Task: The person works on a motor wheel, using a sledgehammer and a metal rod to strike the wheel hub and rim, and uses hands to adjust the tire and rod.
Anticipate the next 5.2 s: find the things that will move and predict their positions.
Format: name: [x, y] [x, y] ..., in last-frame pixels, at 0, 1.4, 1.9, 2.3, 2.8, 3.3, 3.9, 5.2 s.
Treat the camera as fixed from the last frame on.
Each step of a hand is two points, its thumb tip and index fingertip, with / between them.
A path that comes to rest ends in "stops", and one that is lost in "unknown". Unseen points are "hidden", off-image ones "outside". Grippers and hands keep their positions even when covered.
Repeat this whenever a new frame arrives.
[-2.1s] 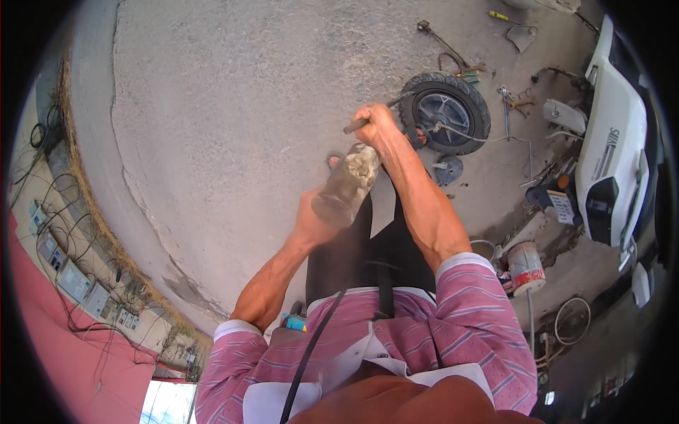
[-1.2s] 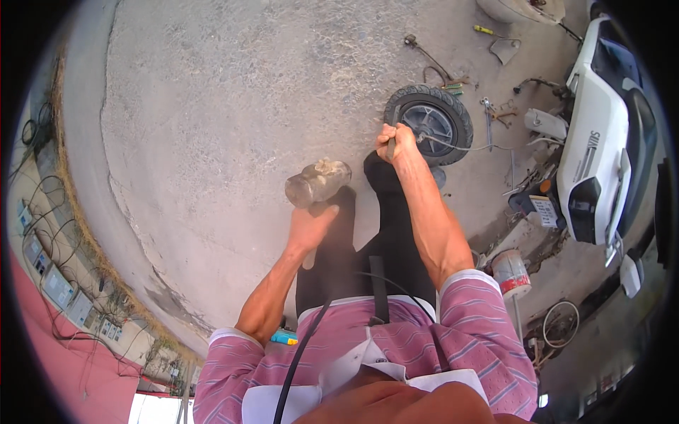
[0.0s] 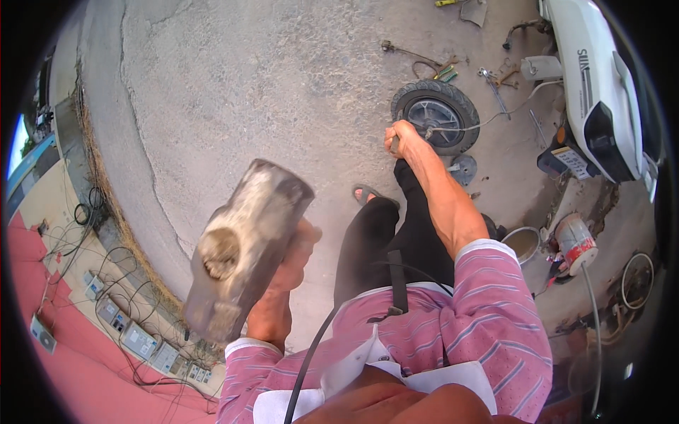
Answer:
wooden-handled sledgehammer: [255, 252] [326, 223] [358, 190] [325, 164] [331, 145] [323, 150] stops
long dark metal rod: [397, 139] [394, 151] [400, 144] [413, 162] [411, 165] [417, 160] [412, 164] [408, 161]
left hand: [311, 233]/[307, 233] [352, 231]/[342, 239] [371, 197]/[368, 194] [331, 178]/[327, 179] [329, 160]/[328, 155] [410, 143]/[421, 150] [407, 144]/[413, 157] [408, 137]/[413, 151]
right hand: [392, 130]/[389, 128] [389, 139]/[382, 144] [392, 149]/[388, 148] [407, 162]/[403, 169] [427, 206]/[414, 212] [430, 199]/[420, 208] [419, 194]/[413, 207] [410, 180]/[402, 196]

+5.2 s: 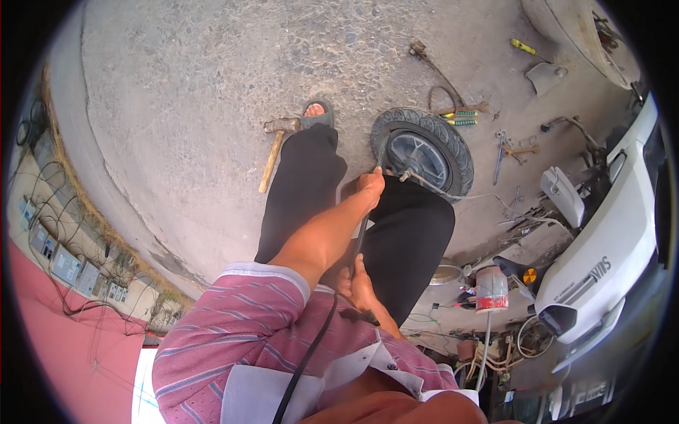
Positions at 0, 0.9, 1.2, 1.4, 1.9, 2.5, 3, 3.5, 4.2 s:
long dark metal rod: [367, 212] [370, 210] [356, 202] [362, 210] [359, 206] [376, 211] [375, 211] [395, 203] [379, 221]
left hand: [378, 168]/[376, 182] [376, 170]/[378, 184] [361, 159]/[363, 176] [377, 166]/[377, 184] [370, 163]/[368, 177] [386, 165]/[390, 174] [389, 162]/[396, 177] [392, 147]/[403, 159] [292, 139]/[278, 137]
right hand: [361, 253]/[347, 275] [363, 257]/[348, 284] [349, 250]/[336, 275] [355, 254]/[340, 278] [353, 245]/[340, 274] [371, 256]/[357, 282] [338, 307]/[359, 286] [375, 263]/[376, 257] [395, 277]/[395, 270]

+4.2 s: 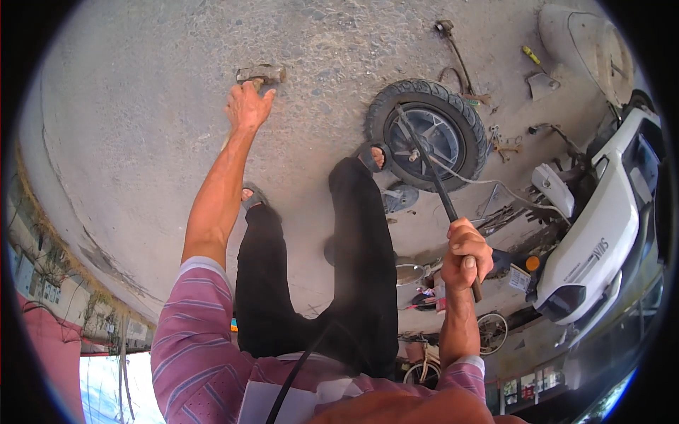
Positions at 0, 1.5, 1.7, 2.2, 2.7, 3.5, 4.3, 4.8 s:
wooden-handled sledgehammer: [253, 90] hidden outside hidden [475, 420] [299, 291] [215, 191] [309, 46]
long dark metal rod: [437, 183] [475, 219] [475, 202] [468, 211] [462, 221] [423, 262] [439, 253] [453, 221]
left hand: [271, 92]/[252, 88] outside [498, 405]/[506, 408] unknown
right hand: [468, 257]/[459, 249] [482, 206]/[487, 198] [478, 190]/[485, 181] [469, 195]/[476, 187] [468, 203]/[472, 196] [415, 254]/[412, 247] [407, 267]/[409, 266] [428, 266]/[430, 263]

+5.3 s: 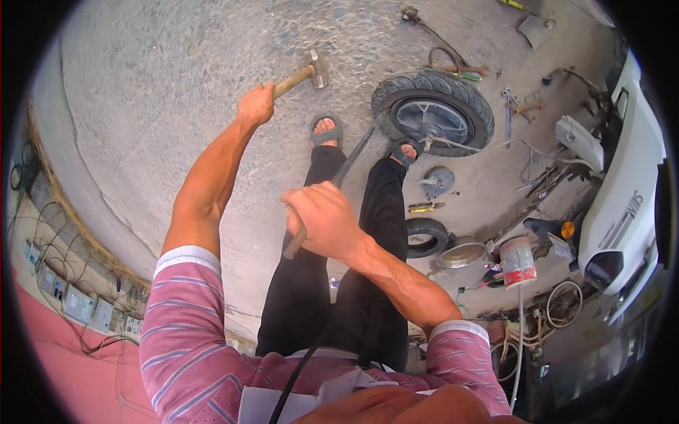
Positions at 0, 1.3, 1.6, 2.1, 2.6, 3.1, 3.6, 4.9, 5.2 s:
long dark metal rod: [337, 180] [310, 135] [312, 128] [307, 135] [335, 119] [325, 118] stops
left hand: [269, 102]/[270, 89] [246, 142]/[244, 156] [238, 132]/[239, 146] [238, 147]/[238, 160] [280, 101]/[275, 100] [353, 95]/[351, 94] [401, 100]/[402, 76] [450, 70]/[439, 67] [451, 70]/[441, 66]
right hand: [297, 214]/[291, 203] [477, 91]/[483, 85] [479, 90]/[484, 85] [475, 90]/[482, 84] [478, 95]/[485, 87] [479, 94]/[483, 88] [484, 96]/[486, 89] [501, 160]/[498, 156] [503, 134]/[512, 137]

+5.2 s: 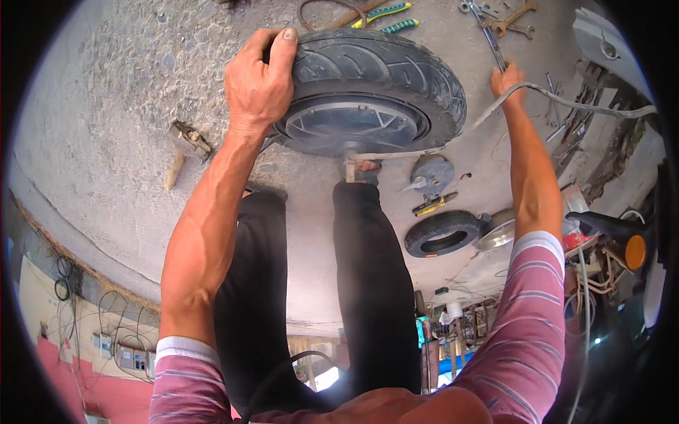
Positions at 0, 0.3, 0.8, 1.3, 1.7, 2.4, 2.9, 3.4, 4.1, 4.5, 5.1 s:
short shiny tire lever: [490, 40] [478, 56] [426, 270] [269, 215] [293, 195] [282, 182] [282, 158] [295, 170] [292, 182] [288, 166] [280, 172]
left hand: [289, 33]/[285, 37] [287, 34]/[282, 40] [322, 164]/[304, 121] [261, 208]/[297, 224] [292, 178]/[314, 191] [275, 137]/[281, 151] [273, 114]/[283, 129] [277, 125]/[290, 141] [282, 145]/[297, 160] [282, 126]/[295, 140] [282, 130]/[296, 149]
right hand: [495, 67]/[510, 66] [475, 86]/[485, 87] [454, 282]/[448, 276] [298, 250]/[307, 235] [318, 231]/[316, 249] [286, 205]/[274, 223] [280, 178]/[264, 193] [296, 193]/[283, 204] [308, 214]/[297, 220] [298, 191]/[283, 200] [301, 202]/[288, 218]

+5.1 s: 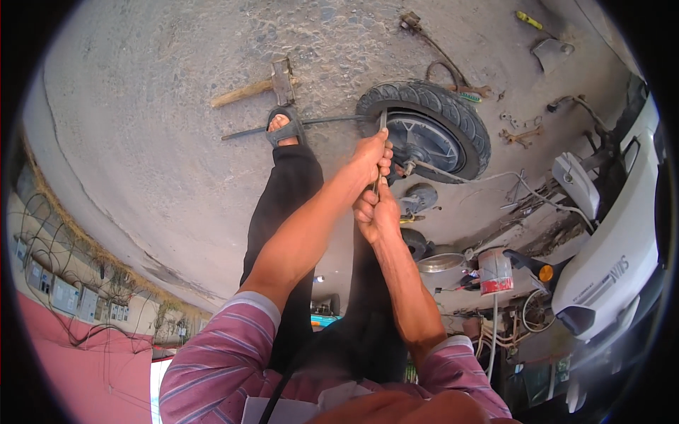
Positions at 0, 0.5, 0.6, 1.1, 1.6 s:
short shiny tire lever: [381, 154] [441, 160] [434, 155] [434, 227] [430, 198]
left hand: [387, 128]/[390, 145] [449, 136]/[448, 153] [444, 132]/[442, 149] [449, 197]/[442, 206] [339, 201]/[335, 207]
right hand: [384, 179]/[375, 184] [441, 187]/[434, 191] [430, 184]/[421, 186] [425, 258]/[414, 247] [428, 211]/[419, 206]

